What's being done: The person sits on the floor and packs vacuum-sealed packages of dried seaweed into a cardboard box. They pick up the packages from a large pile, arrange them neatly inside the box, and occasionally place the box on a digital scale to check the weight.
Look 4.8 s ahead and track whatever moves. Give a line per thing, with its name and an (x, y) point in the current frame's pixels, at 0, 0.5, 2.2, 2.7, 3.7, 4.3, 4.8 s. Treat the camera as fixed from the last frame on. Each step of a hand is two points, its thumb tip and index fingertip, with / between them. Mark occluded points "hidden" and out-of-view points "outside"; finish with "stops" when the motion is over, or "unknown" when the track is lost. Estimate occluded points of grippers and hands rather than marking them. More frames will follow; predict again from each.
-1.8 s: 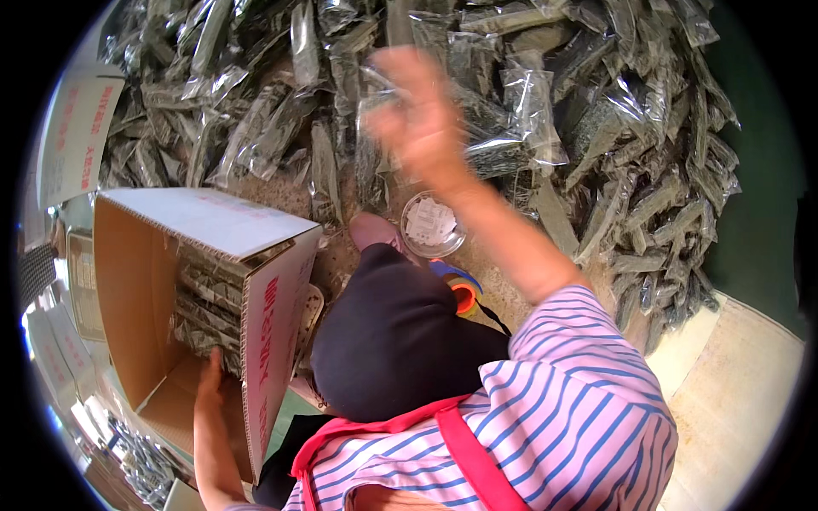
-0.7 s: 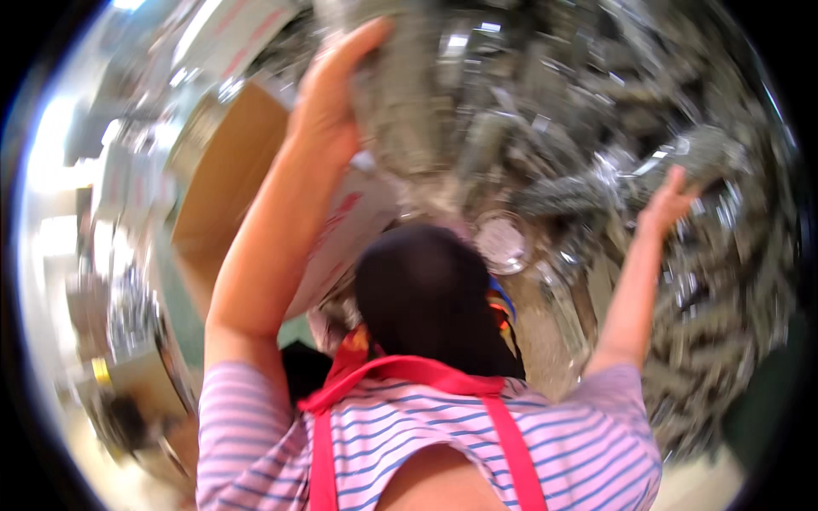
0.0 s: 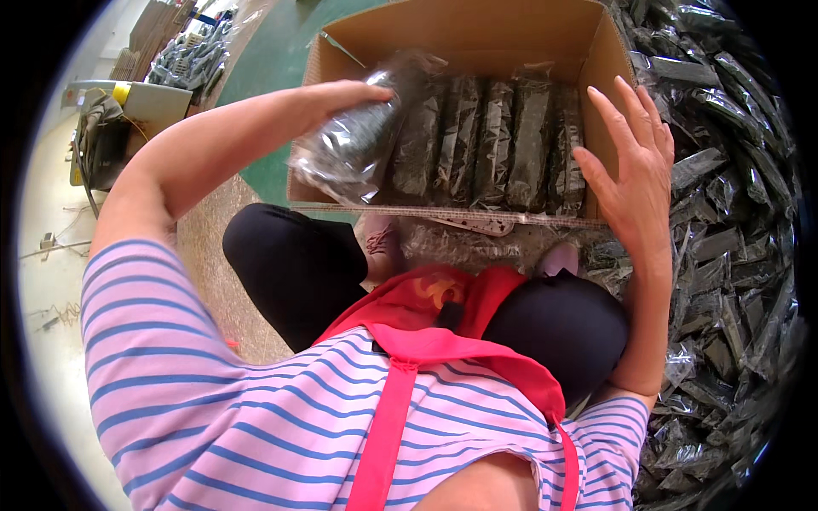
bunch of wrapped seaweed packages: (360, 134) (480, 113) (627, 141) hidden hidden hidden hidden
bunch of wrapped seaweed packages: hidden hidden (766, 288) (641, 157) hidden hidden hidden
bunch of wrapped seaweed packages: hidden hidden hidden hidden (614, 434) (724, 360) (746, 346)
left hand: (391, 95)/(388, 117) (515, 62)/(522, 101) (768, 317)/(773, 256) (692, 118)/(688, 107) (513, 25)/outside (703, 362)/(745, 328) (762, 242)/(754, 215)
right hand: (587, 150)/(597, 98) (620, 183)/(639, 119) (714, 385)/(708, 382) (750, 219)/(749, 141) (608, 431)/(606, 449) (703, 377)/(725, 379) (669, 395)/(688, 391)

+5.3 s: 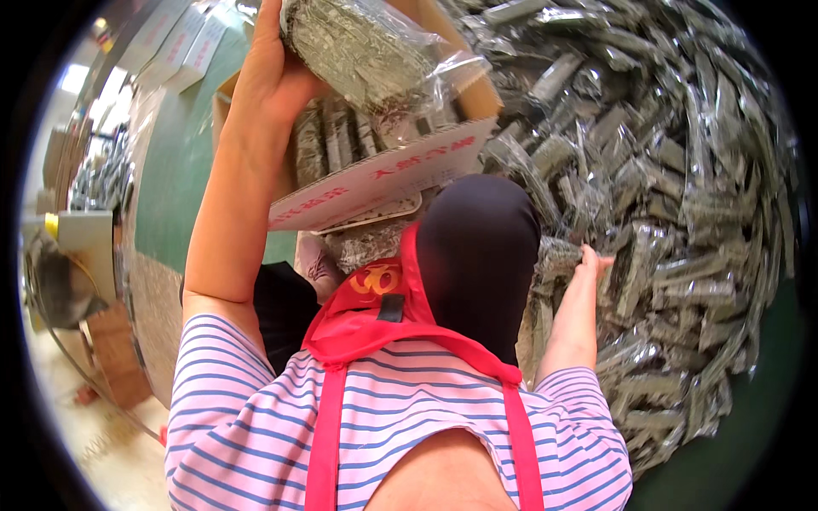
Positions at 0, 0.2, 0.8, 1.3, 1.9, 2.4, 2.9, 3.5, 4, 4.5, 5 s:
bunch of wrapped seaweed packages: (371, 57) (276, 108) (274, 126) (377, 128) hidden hidden (340, 125) stops
bunch of wrapped seaweed packages: hidden hidden hidden hidden (641, 249) (632, 152) (624, 96) (504, 33) (459, 22) (479, 34) (535, 7)
wrapped seaweed package: hidden hidden hidden hidden hidden hidden (598, 286) (704, 200) (532, 404) hidden hidden
left hand: outside (236, 40)/(270, 27) (271, 89)/(301, 96) (379, 120)/(358, 108) (417, 20)/outside (639, 153)/(622, 108) (643, 127)/(624, 72) (485, 47)/(490, 18) (439, 37)/(447, 28) (496, 50)/(484, 26) (562, 73)/outside
right hand: (585, 245)/(614, 257) (637, 213)/(662, 210) (388, 57)/(394, 15) (490, 150)/(512, 102) (621, 271)/(641, 274) (603, 268)/(614, 267) (607, 295)/(611, 287) (709, 212)/(688, 167) (572, 336)/(573, 318) (652, 150)/(645, 149) (611, 64)/(577, 48)

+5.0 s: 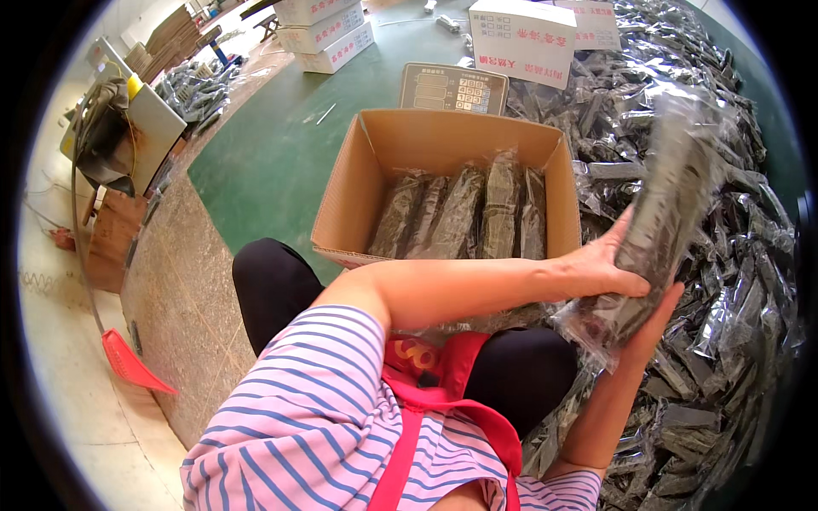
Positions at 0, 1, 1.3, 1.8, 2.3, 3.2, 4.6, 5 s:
bunch of wrapped seaweed packages: (652, 224) (423, 209) (404, 195) (404, 195) (404, 195) (404, 195) (414, 206) (415, 209)
left hand: (642, 289)/(643, 204) (431, 223)/(414, 200) (429, 225)/(451, 182) (243, 151)/(237, 107) (162, 151)/(166, 62) (325, 152)/(324, 135) (426, 216)/(415, 213) (425, 219)/(423, 218)
right hand: (675, 281)/(659, 251) (554, 252)/(557, 218) (554, 245)/(554, 212) (501, 216)/(500, 196) (527, 201)/(527, 182) (595, 216)/(617, 195) (445, 239)/(428, 235) (455, 259)/(442, 250)

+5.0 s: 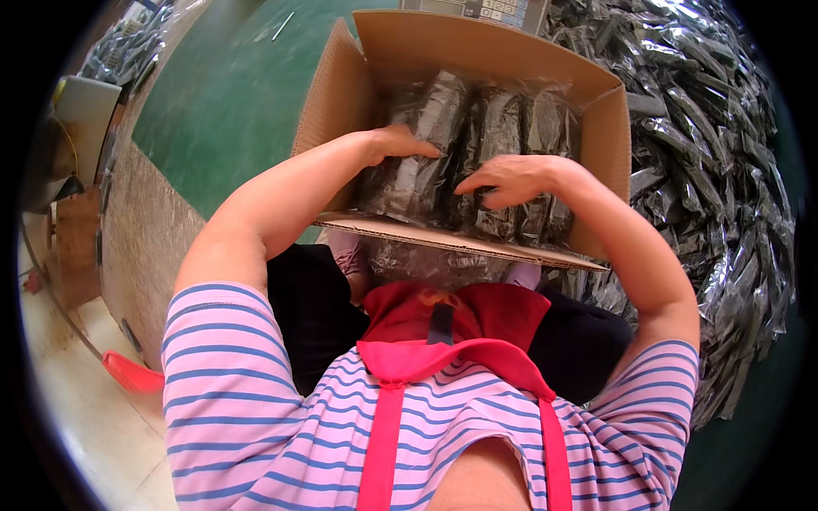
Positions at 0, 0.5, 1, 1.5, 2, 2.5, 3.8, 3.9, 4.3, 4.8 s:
bunch of wrapped seaweed packages: (424, 147) (446, 149) hidden hidden hidden hidden (448, 142) stops
wrapped seaweed package: hidden hidden (631, 379) (609, 364) (610, 378) hidden hidden hidden hidden hidden
bunch of wrapped seaweed packages: hidden hidden hidden hidden hidden (645, 344) (727, 289) (733, 294) (620, 211) (660, 203)
left hand: (437, 157)/(428, 150) (469, 161)/(436, 138) (434, 88)/(404, 66) (549, 51)/(554, 21) (610, 122)/(616, 95) (648, 259)/(665, 252) (742, 307)/(745, 261) (740, 327)/(745, 265) (639, 223)/(627, 187) (706, 194)/(688, 158)
right hand: (482, 211)/(462, 197) (481, 185)/(471, 164) (611, 341)/(619, 333) (584, 351)/(582, 362) (618, 382)/(620, 383) (612, 339)/(627, 347) (696, 372)/(695, 359) (711, 345)/(707, 322) (708, 263)/(712, 212) (698, 339)/(699, 289)

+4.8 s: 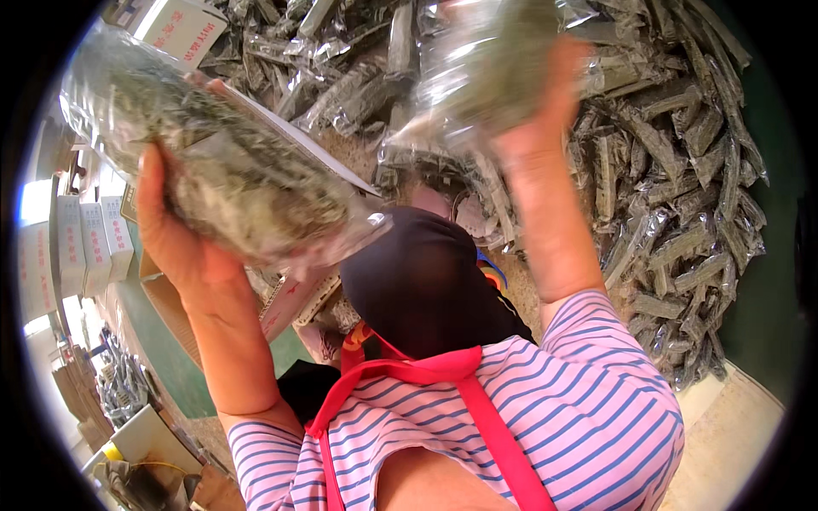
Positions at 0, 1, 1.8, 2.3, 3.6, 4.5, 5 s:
bunch of wrapped seaweed packages: (217, 160) (179, 322) (227, 279) stops
left hand: (153, 159)/(187, 109) (155, 303)/(181, 280) (145, 334)/(123, 334) (146, 344)/(136, 335) (164, 343)/(155, 336) (170, 314)/(158, 299) (250, 260)/(250, 234)
right hand: (540, 56)/(474, 25) (289, 113)/(273, 77) (484, 151)/(472, 141) (520, 247)/(528, 245) (480, 220)/(471, 216) (487, 194)/(487, 192) (495, 199)/(500, 198)

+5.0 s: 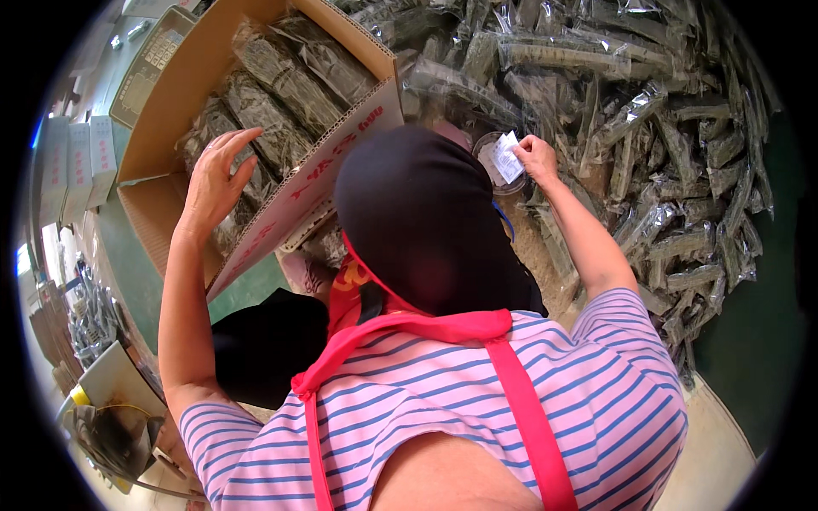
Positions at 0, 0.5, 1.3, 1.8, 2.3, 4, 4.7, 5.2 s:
white cardboard box with red lettering: (262, 134) (262, 134) (262, 134) (222, 160) (125, 290) stops
white cardboard box with red lettering: hidden hidden hidden hidden hidden hidden (73, 97) (195, 177)
small white paper slip: (507, 157) (532, 70) (270, 140) (270, 140) hidden hidden hidden hidden
left hand: (249, 160)/(255, 131) (263, 150)/(283, 113) (259, 189)/(244, 131) (162, 303)/(173, 293) (130, 242)/(102, 247) (183, 32)/(161, 19) unknown
right hand: (516, 148)/(521, 149) (534, 74)/(538, 66) outside (238, 118)/(265, 121) (216, 215)/(200, 211) unknown

